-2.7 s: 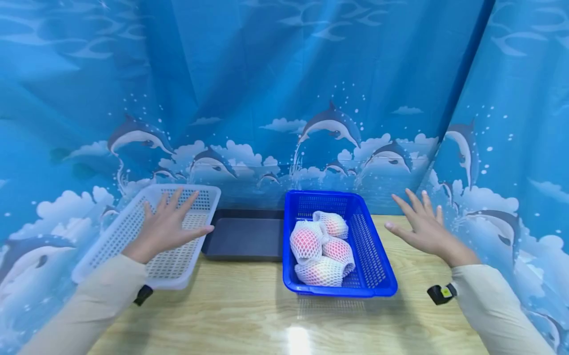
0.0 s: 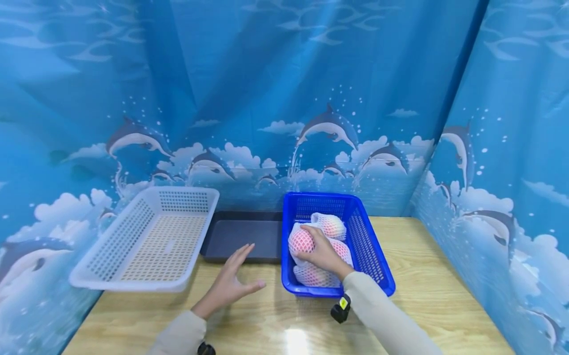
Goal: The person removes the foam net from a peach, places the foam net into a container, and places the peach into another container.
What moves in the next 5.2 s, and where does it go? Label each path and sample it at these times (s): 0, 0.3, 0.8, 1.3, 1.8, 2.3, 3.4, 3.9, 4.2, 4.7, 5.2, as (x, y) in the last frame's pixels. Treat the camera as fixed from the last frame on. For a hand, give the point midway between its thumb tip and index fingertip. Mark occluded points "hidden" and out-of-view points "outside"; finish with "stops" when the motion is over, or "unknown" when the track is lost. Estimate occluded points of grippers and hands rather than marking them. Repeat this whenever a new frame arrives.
pink and yellow peach: (301, 243) (302, 242) (307, 239) (301, 240) (275, 246) (251, 256) (245, 278) (247, 278) (248, 278) (250, 278) (253, 276)
white foam net: (301, 242) (302, 241) (306, 239) (299, 240) (273, 246) (249, 256) (244, 277) (246, 277) (247, 277) (249, 277) (252, 276)
left hand: (258, 263) (258, 264) (250, 264) (243, 264) (235, 267) (227, 273) (225, 283) (226, 282) (227, 283) (229, 280) (230, 276)
right hand: (297, 239) (298, 240) (302, 236) (297, 235) (271, 242) (246, 253) (241, 274) (243, 273) (243, 272) (246, 271) (248, 268)

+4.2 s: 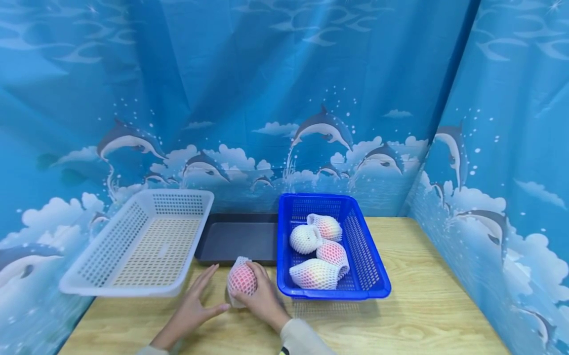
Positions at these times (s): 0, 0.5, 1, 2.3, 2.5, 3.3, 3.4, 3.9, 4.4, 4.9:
left hand: (222, 286) (224, 284) (226, 280) (213, 268) (206, 266) (194, 266) (194, 266) (205, 266) (221, 268) (227, 275)
right hand: (239, 275) (241, 274) (243, 271) (275, 250) (286, 251) (298, 255) unknown

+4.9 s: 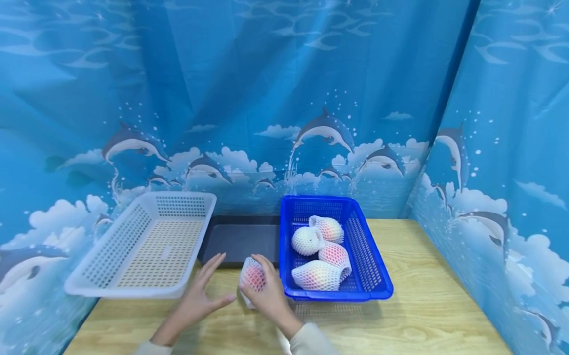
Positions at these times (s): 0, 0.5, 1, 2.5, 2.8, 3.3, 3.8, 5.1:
pink and yellow peach: (254, 280) (254, 279) (252, 280) (243, 272) (250, 267) (261, 268) (270, 266) (273, 260)
white foam net: (252, 280) (252, 278) (251, 278) (241, 271) (248, 266) (260, 268) (267, 266) (271, 260)
left hand: (230, 276) (229, 281) (226, 283) (218, 258) (218, 248) (234, 247) (242, 261) (252, 259)
right hand: (245, 270) (249, 274) (246, 276) (241, 268) (248, 264) (261, 263) (272, 260) (281, 251)

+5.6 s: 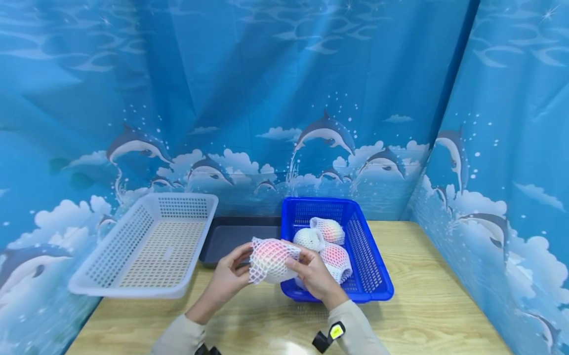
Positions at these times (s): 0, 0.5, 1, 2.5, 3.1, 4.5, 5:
pink and yellow peach: (273, 260) (264, 264) (260, 264) (246, 264) (235, 264) (174, 255) (148, 260)
white foam net: (273, 260) (270, 265) (267, 265) (263, 264) (267, 261) (257, 245) (246, 241)
left hand: (255, 259) (254, 264) (250, 265) (239, 263) (233, 260) (169, 252) (144, 256)
right hand: (283, 254) (280, 260) (280, 258) (282, 257) (286, 253) (275, 240) (261, 236)

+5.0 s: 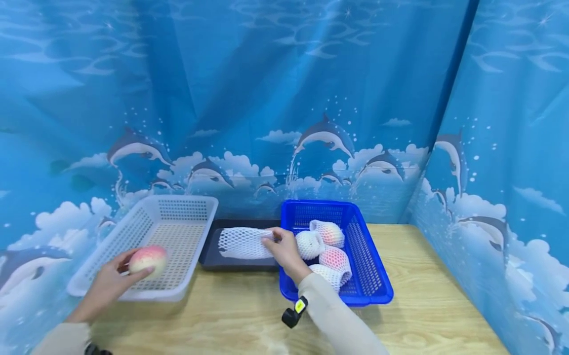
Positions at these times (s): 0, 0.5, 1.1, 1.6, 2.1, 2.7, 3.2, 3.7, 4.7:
pink and yellow peach: (148, 262) (138, 262) (139, 262) (139, 264) (140, 265) (139, 266) (139, 266) (138, 267) (135, 269)
white foam net: (245, 243) (238, 240) (235, 247) (238, 251) (235, 252) stops
right hand: (261, 238) (253, 236) (249, 242) (253, 243) (251, 250) (253, 244) (248, 261) (246, 259) (244, 236)

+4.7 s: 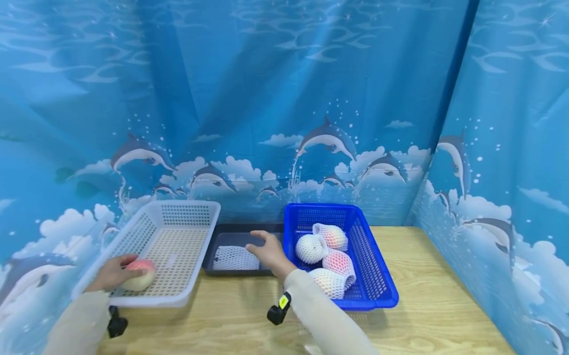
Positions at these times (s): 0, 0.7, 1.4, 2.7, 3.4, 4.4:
left hand: (139, 261) (141, 259) (157, 254) (192, 258) (212, 260) (224, 268)
right hand: (247, 240) (283, 234) (304, 242) (320, 269) (317, 279) (316, 281)

